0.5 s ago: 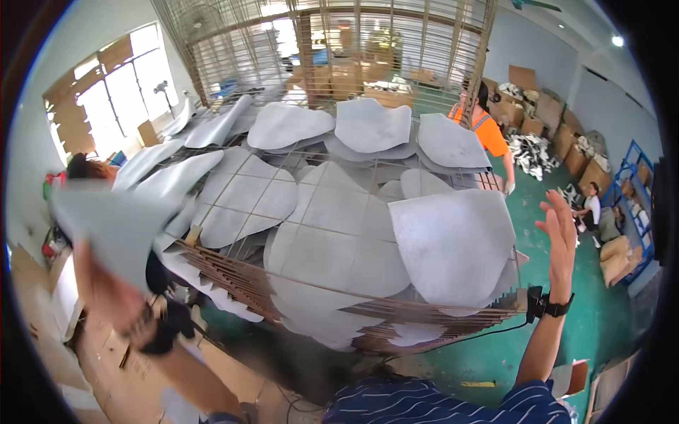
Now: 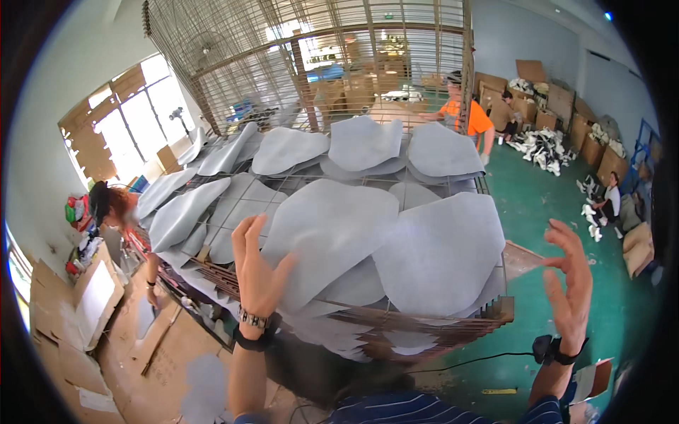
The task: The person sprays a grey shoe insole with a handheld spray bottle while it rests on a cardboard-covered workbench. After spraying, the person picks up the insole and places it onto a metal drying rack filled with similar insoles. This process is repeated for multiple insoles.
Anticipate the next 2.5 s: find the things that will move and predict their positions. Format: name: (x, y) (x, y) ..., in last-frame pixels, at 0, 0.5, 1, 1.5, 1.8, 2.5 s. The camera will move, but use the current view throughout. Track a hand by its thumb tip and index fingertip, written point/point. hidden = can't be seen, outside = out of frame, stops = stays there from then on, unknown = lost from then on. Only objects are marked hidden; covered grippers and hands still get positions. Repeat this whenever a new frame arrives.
grey shoe insole: hidden (117, 286) (160, 298) (161, 314) (127, 321) (241, 190)
left hand: (291, 256)/(265, 218) (266, 259)/(268, 233) (174, 308)/(195, 294) (161, 315)/(160, 322) (136, 325)/(127, 323) (227, 210)/(204, 193)
right hand: (548, 274)/(552, 237) (320, 300)/(318, 272) (315, 276)/(335, 248) (329, 276)/(347, 253) (322, 276)/(336, 253) (329, 321)/(335, 288)

